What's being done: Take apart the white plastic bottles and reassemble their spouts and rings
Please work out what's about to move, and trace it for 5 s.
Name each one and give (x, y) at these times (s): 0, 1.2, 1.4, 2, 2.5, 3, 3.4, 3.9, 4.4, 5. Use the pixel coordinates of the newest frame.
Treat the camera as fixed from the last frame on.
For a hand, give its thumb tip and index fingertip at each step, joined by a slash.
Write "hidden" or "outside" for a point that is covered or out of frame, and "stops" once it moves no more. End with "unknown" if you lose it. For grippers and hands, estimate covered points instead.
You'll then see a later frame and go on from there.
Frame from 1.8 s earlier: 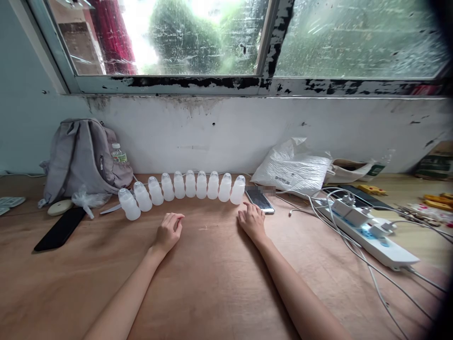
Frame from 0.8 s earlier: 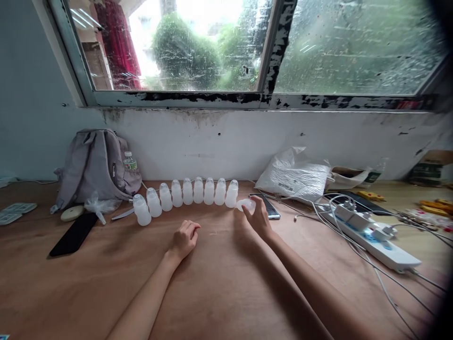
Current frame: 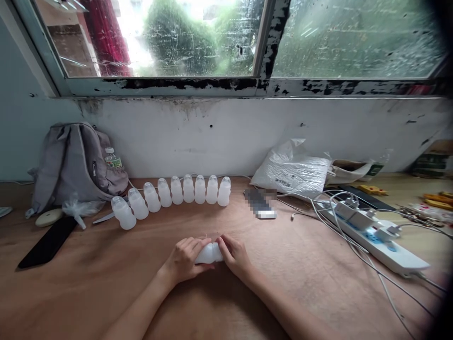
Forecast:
white plastic bottle body: (204, 255) (208, 253) (208, 254) (190, 243) (190, 239) (204, 250) (203, 250) (192, 262) stops
clear dome cap: hidden (229, 249) (229, 250) (246, 231) (243, 228) (239, 226) stops
white screw ring: (216, 252) (222, 250) (223, 251) (202, 238) (202, 233) (216, 242) (215, 243) (209, 242) (211, 244) (213, 244)
clear silicone spout: hidden hidden hidden (208, 236) (207, 230) (221, 238) (221, 240) (215, 236) (218, 238) (219, 239)
left hand: (213, 267)/(213, 240) (217, 268)/(217, 238) (217, 269)/(217, 240) (199, 250)/(198, 232) (197, 245)/(193, 227) (212, 257)/(206, 237) (213, 260)/(211, 241) (200, 239)/(210, 258) stops
right hand: (219, 239)/(222, 252) (229, 237)/(223, 246) (229, 238)/(224, 247) (251, 222)/(243, 227) (238, 222)/(238, 216) (213, 242)/(213, 240) (214, 241)/(214, 243) (216, 247)/(210, 232) (220, 234)/(222, 239) (221, 234)/(222, 241)

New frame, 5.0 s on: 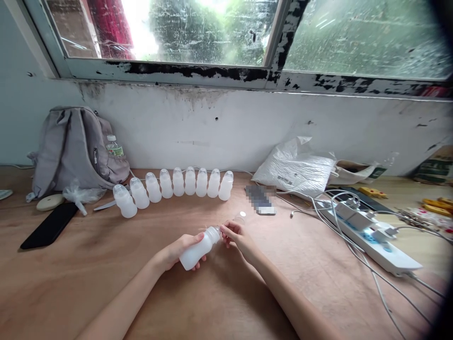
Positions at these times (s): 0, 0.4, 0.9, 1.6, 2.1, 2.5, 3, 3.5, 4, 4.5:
white plastic bottle body: (195, 253) (189, 236) (187, 217) (241, 194) stops
white screw ring: (213, 235) (219, 224) (209, 229) (209, 229) (209, 226) (197, 239) (197, 236) (188, 227) (159, 213) (159, 210)
clear silicone spout: (219, 231) (224, 222) (218, 223) (210, 224) (211, 222) (200, 237) (200, 235) (210, 220) (200, 225) (197, 208)
left hand: (203, 233)/(208, 249) (192, 223)/(201, 232) (192, 225)/(185, 207) (192, 228)/(193, 215) (194, 233)/(199, 221) (203, 246)/(203, 233) (200, 241)/(204, 231) (192, 229)/(192, 218) (161, 212)/(158, 203) (161, 212)/(160, 203)
right hand: (221, 226)/(222, 233) (227, 220)/(225, 223) (198, 222)/(202, 209) (241, 196)/(244, 187) (209, 224)/(209, 220) (199, 236)/(201, 239) (198, 236)/(204, 239) (208, 224)/(206, 220) (204, 227)/(202, 215) (199, 212)/(197, 207)

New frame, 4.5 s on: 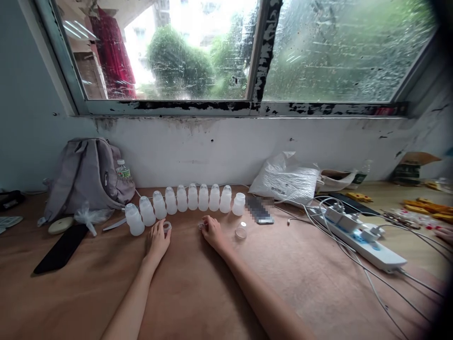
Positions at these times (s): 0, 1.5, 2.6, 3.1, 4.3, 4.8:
white plastic bottle body: (226, 203) (224, 206) (214, 267) (196, 270) (201, 264) (207, 252)
clear dome cap: (227, 190) hidden (236, 247) (236, 224) stops
white screw ring: hidden hidden (230, 253) (217, 258) (217, 246) (217, 244)
clear silicone spout: hidden hidden hidden (224, 254) (221, 241) (224, 240)
left hand: (168, 230)/(167, 220) (183, 236)/(189, 233) (223, 264)/(223, 270) (202, 256)/(212, 278) (207, 252)/(212, 260) (213, 259)/(210, 239)
right hand: (204, 227)/(202, 222) (224, 200)/(224, 193) (237, 239)/(236, 244) (242, 225)/(245, 218) (235, 224)/(237, 218) (215, 240)/(219, 242)

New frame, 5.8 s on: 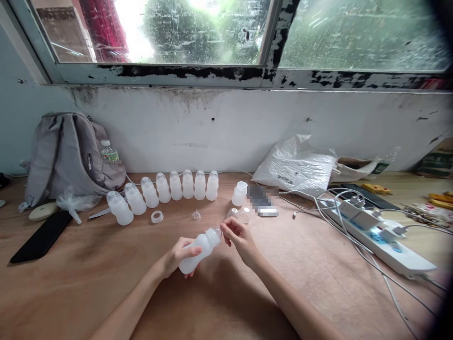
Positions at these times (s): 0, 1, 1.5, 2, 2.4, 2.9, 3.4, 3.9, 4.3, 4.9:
white plastic bottle body: (194, 256) (196, 224) (224, 193) stops
white screw ring: (212, 237) (208, 245) (208, 245) (208, 245) (199, 238) (194, 236) (187, 228) (173, 220) (169, 217) (168, 217)
clear silicone spout: (219, 231) (208, 242) (208, 242) (208, 242) (203, 238) (198, 233) (206, 228) (208, 224) (207, 224) (206, 221)
left hand: (202, 248)/(201, 257) (193, 235)/(186, 213) (189, 232)/(187, 217) (187, 232)/(188, 218) (186, 233)/(192, 224) (196, 242)/(197, 228) (188, 234)/(188, 222) (175, 225)/(176, 221) (173, 226)/(174, 218) (174, 228)/(172, 215)
right hand: (222, 224)/(224, 231) (208, 215)/(207, 215) (227, 186)/(227, 187) (209, 210)/(212, 211) (197, 230)/(202, 232) (199, 232)/(196, 229) (207, 228)/(205, 223) (213, 224)/(212, 219) (213, 225)/(209, 223) (210, 225)/(203, 222)

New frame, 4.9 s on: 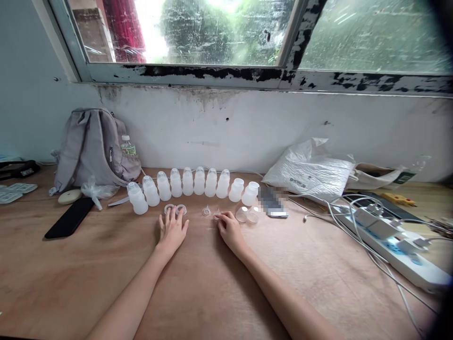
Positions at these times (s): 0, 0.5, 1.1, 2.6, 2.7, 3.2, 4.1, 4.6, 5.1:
white plastic bottle body: (222, 188) (222, 188) (222, 188) (210, 241) (210, 240) (217, 236) (200, 230) (187, 216) (201, 225)
clear dome cap: (225, 175) (225, 175) (225, 175) (234, 236) (235, 236) (237, 231) (250, 224) (229, 213) (233, 211)
white screw ring: hidden hidden hidden (227, 238) (228, 237) (231, 232) (216, 223) (197, 205) (214, 216)
clear silicone spout: hidden hidden hidden hidden hidden hidden (222, 220) (202, 200) (220, 212)
left hand: (186, 221)/(184, 209) (185, 221)/(184, 209) (185, 220)/(183, 208) (210, 247)/(216, 228) (211, 246)/(217, 226) (213, 238)/(220, 224) (206, 238)/(206, 223) (196, 219)/(190, 210) (206, 232)/(204, 217)
right hand: (220, 220)/(213, 218) (219, 216)/(219, 212) (216, 206)/(215, 201) (236, 228)/(234, 237) (239, 228)/(235, 237) (242, 220)/(244, 234) (257, 217)/(250, 222) (232, 210)/(229, 205) (223, 215)/(221, 213)

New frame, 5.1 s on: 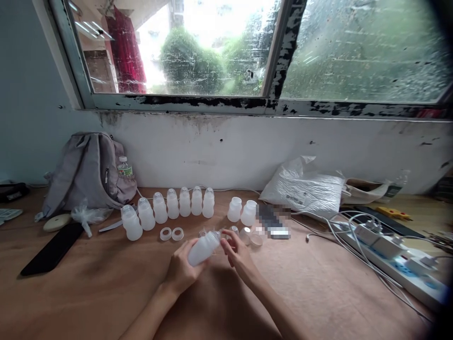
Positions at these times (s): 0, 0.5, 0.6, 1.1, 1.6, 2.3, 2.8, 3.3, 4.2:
white plastic bottle body: (200, 251) (216, 279) (212, 274) (204, 266) (203, 263) (201, 243) (226, 226) (248, 211) (248, 211)
white screw ring: (213, 240) (231, 257) (227, 253) (220, 249) (227, 242) (219, 262) (219, 262) (219, 262) (206, 269)
clear silicone spout: (219, 235) (236, 251) (232, 247) (227, 244) (233, 240) (219, 259) (219, 259) (219, 259) (209, 266)
left hand: (205, 259)/(202, 242) (220, 274)/(224, 279) (214, 267)/(218, 274) (210, 264)/(210, 271) (208, 257)/(212, 261) (205, 253)/(199, 234) (203, 254)/(198, 233) (206, 261)/(204, 239) (214, 274)/(214, 262)
right hand: (223, 239)/(221, 236) (225, 247)/(231, 255) (226, 249)/(227, 243) (232, 237)/(234, 248) (237, 236)/(236, 239) (216, 238)/(215, 232) (227, 200)/(226, 201) (224, 200)/(223, 199) (212, 261)/(209, 267)

